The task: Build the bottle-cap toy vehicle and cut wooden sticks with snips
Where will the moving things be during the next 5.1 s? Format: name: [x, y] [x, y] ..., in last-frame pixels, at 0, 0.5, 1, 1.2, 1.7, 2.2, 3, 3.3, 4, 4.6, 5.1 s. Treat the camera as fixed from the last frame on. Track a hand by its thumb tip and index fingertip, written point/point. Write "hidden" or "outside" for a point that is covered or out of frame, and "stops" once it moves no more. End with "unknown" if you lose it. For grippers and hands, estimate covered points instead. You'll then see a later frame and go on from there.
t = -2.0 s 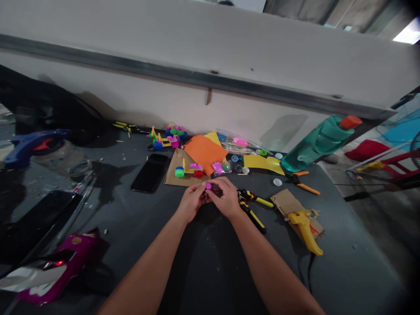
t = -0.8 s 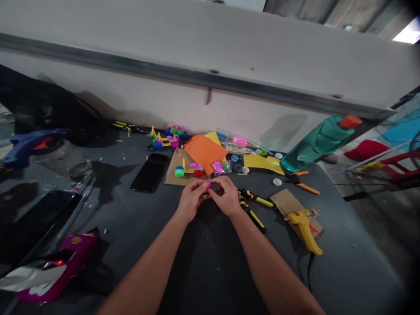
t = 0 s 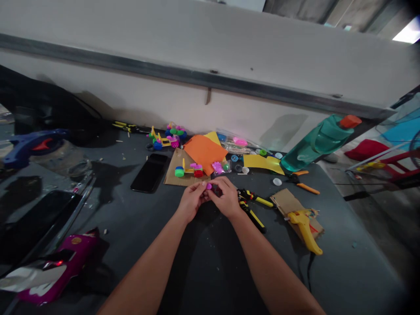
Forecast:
yellow hot glue gun: [303, 226] [303, 226] [303, 226] [303, 226] [303, 219] [315, 223] [238, 207] [235, 208] stops
right hand: [211, 189]/[207, 184] [211, 189]/[208, 183] [227, 175]/[230, 165] [291, 179]/[296, 167] [298, 225]/[311, 225] [310, 230]/[320, 222] [236, 212]/[226, 211] [233, 212]/[223, 215] [230, 211]/[221, 218] [230, 212]/[221, 220] [229, 212]/[220, 222]

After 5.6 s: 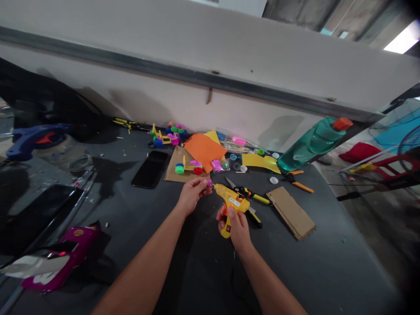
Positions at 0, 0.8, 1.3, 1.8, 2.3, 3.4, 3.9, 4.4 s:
small pink plastic piece: [209, 183] [209, 182] [208, 182] [209, 182] [209, 183] [209, 182] [196, 179] [170, 177]
yellow hot glue gun: [232, 204] [232, 204] [232, 204] [232, 203] [235, 203] outside [291, 211] [292, 216]
left hand: [208, 181]/[209, 182] [208, 181]/[208, 182] [207, 180]/[208, 181] [208, 181]/[208, 182] [208, 181]/[209, 181] [207, 181]/[208, 181] [195, 179]/[196, 177] [169, 174]/[170, 174]
right hand: [229, 206]/[220, 216] [228, 206]/[220, 217] [228, 207]/[220, 216] [230, 206]/[222, 214] [238, 203]/[229, 208] outside/[386, 228] [290, 218]/[299, 215] [204, 184]/[207, 167]

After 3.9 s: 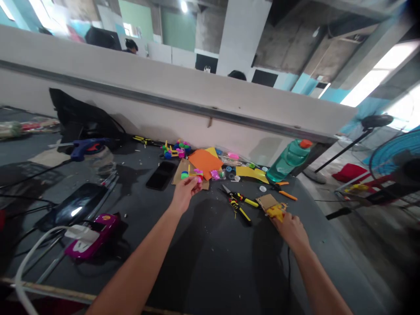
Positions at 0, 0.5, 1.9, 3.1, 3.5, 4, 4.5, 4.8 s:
small pink plastic piece: [199, 179] [178, 179] [189, 181] stops
bottle-cap toy vehicle with green and red wheels: [192, 174] [192, 174] [196, 183] stops
left hand: [198, 178]/[199, 179] [178, 177]/[178, 177] [189, 182]/[189, 179] [191, 183]/[192, 179] stops
right hand: [276, 218]/[284, 217] [205, 186]/[207, 173] [194, 186]/[198, 186] stops

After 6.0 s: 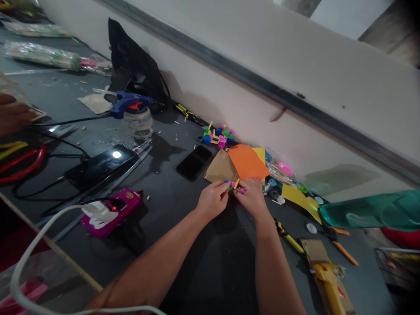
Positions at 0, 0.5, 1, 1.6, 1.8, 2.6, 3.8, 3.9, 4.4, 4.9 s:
bottle-cap toy vehicle with green and red wheels: [237, 187] [237, 188] [235, 187] [244, 192] [249, 193] [256, 190] [254, 191] [254, 191] [250, 190] [249, 189]
left hand: [225, 192]/[234, 183] [225, 192]/[233, 182] [219, 187]/[226, 177] [222, 190]/[228, 176] [222, 189]/[227, 175] [221, 186]/[225, 172] [215, 183]/[223, 172] [216, 185]/[223, 173] [214, 183]/[218, 169] [216, 186]/[221, 172]
right hand: [235, 189]/[239, 193] [234, 189]/[239, 193] [232, 188]/[238, 191] [247, 189]/[251, 176] [249, 199]/[251, 185] [242, 195]/[250, 184] stops

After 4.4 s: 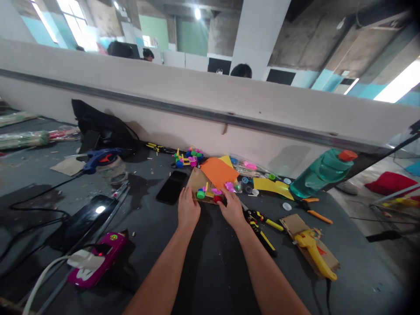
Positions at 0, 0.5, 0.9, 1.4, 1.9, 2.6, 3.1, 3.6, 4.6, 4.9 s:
bottle-cap toy vehicle with green and red wheels: [209, 194] [210, 194] [207, 193] [187, 192] [187, 192] [187, 192] [202, 186] [183, 168] stops
black smartphone: [172, 187] [172, 187] [172, 187] [171, 188] [169, 192] [162, 200] stops
right hand: [220, 201]/[220, 189] [222, 200]/[223, 189] [229, 199]/[230, 185] [186, 174]/[181, 168] [182, 180]/[179, 171] [225, 182]/[219, 172] [219, 194]/[221, 191] [196, 174]/[194, 170] [197, 173]/[195, 162] [214, 182]/[213, 171]

